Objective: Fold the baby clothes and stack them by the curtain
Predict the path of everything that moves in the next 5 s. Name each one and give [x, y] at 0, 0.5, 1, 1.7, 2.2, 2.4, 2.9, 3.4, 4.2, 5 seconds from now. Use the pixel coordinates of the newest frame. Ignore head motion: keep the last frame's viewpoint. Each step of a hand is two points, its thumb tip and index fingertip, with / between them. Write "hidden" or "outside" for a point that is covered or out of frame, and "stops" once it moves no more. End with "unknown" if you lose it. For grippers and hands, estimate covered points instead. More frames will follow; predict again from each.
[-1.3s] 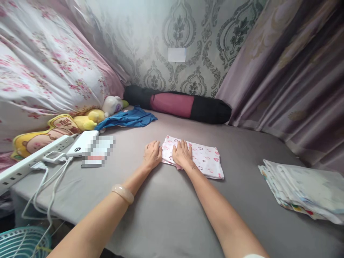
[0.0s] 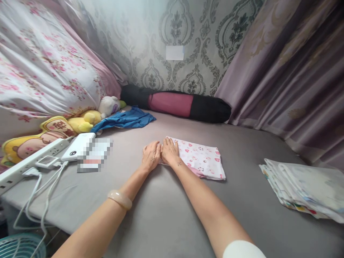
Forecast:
left hand: [159, 146]/[161, 143] [165, 152]/[169, 145] [168, 155]/[171, 147] [171, 157]/[170, 147] unknown
right hand: [161, 146]/[163, 139] [174, 145]/[175, 139] [174, 147]/[175, 141] [186, 152]/[189, 145] [195, 152]/[197, 147] unknown

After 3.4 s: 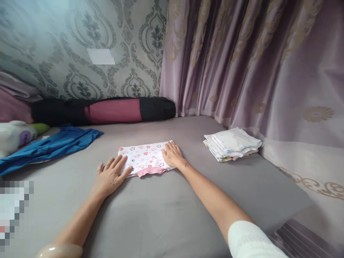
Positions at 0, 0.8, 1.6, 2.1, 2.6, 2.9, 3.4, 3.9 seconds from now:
white baby garment with pink print: [148, 158] [149, 158] [147, 161] [152, 161] [193, 137] [225, 131] [243, 131] [240, 134]
left hand: [129, 168]/[126, 158] [129, 165]/[126, 156] [128, 159]/[120, 163] unknown
right hand: [163, 150]/[166, 144] [173, 147]/[170, 144] [170, 150]/[171, 150] [171, 152]/[178, 150] [207, 128]/[211, 129] [239, 119]/[239, 120] [255, 123]/[256, 121] [251, 129]/[251, 128]

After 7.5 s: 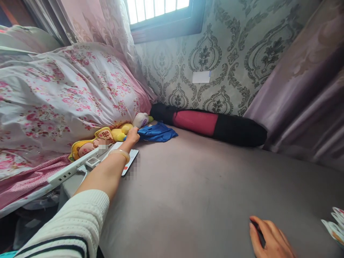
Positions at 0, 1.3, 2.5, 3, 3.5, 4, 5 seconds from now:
blue Pepsi T-shirt: [157, 133] [187, 147] [217, 169] [222, 200] [228, 207] [228, 207] [219, 199]
left hand: [138, 134]/[140, 131] [200, 125]/[201, 122] [195, 136]/[193, 134] [190, 159]/[186, 159] [196, 161]/[191, 157] [195, 158]/[192, 162] [196, 128]/[190, 122]
right hand: [251, 227]/[250, 220] [251, 224]/[246, 218] [260, 174]/[251, 174] [252, 196]/[257, 197] [262, 201]/[251, 193] [285, 199]/[273, 196] outside/[336, 162]

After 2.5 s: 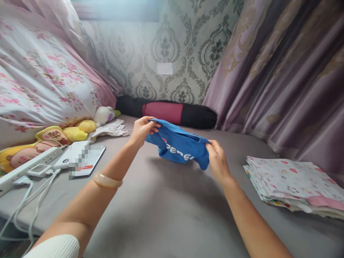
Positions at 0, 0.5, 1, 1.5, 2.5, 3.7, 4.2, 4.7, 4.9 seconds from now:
blue Pepsi T-shirt: [178, 145] [184, 168] [186, 170] [183, 168] [173, 162] [185, 132] [184, 160] [186, 148] [179, 135]
left hand: [158, 121]/[158, 120] [158, 143]/[155, 145] [162, 142]/[159, 141] [157, 138]/[157, 143] [151, 110]/[147, 106] [157, 83]/[155, 83] [167, 101]/[164, 98] [161, 101]/[155, 99] [160, 91]/[158, 93]
right hand: [205, 142]/[201, 144] [202, 159]/[205, 159] [205, 158]/[201, 157] [213, 151]/[211, 154] [233, 123]/[232, 122] [233, 92]/[231, 97] [220, 111]/[215, 112] [223, 111]/[221, 110] [233, 99]/[224, 101]

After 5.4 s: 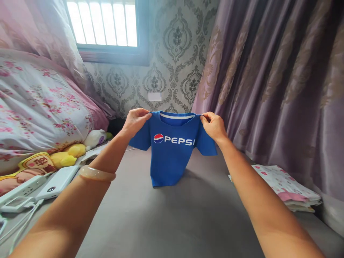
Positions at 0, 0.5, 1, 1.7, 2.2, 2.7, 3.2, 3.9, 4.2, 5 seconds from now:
blue Pepsi T-shirt: [172, 149] [170, 150] [173, 152] [156, 204] [166, 206] [167, 205] [169, 197] [168, 194] stops
left hand: [154, 114]/[152, 116] [148, 115]/[149, 115] [151, 113]/[151, 114] [134, 111]/[130, 110] [153, 152]/[153, 154] [160, 153]/[159, 155] [161, 152]/[160, 153] [158, 150]/[154, 156] [148, 153]/[147, 157] [152, 151]/[147, 157]
right hand: [200, 116]/[199, 118] [199, 118]/[196, 118] [207, 114]/[205, 114] [199, 115]/[202, 120] [186, 153]/[187, 155] [186, 157]/[185, 157] [184, 155]/[184, 156] [185, 153]/[186, 158] [196, 161]/[193, 161] [195, 159]/[197, 160]

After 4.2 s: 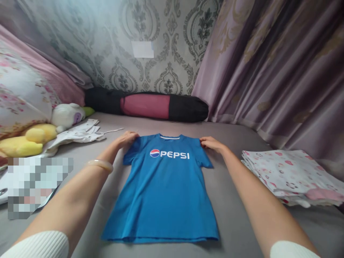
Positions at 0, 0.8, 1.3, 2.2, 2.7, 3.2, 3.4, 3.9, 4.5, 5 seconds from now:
right hand: [201, 144]/[197, 144] [200, 141]/[202, 143] [204, 139]/[206, 142] [209, 144]/[209, 142] [210, 148]/[211, 147] [217, 159]/[216, 158] [214, 175]/[213, 176] [215, 240]/[207, 198] [216, 222]/[206, 204] [232, 236]/[208, 226]

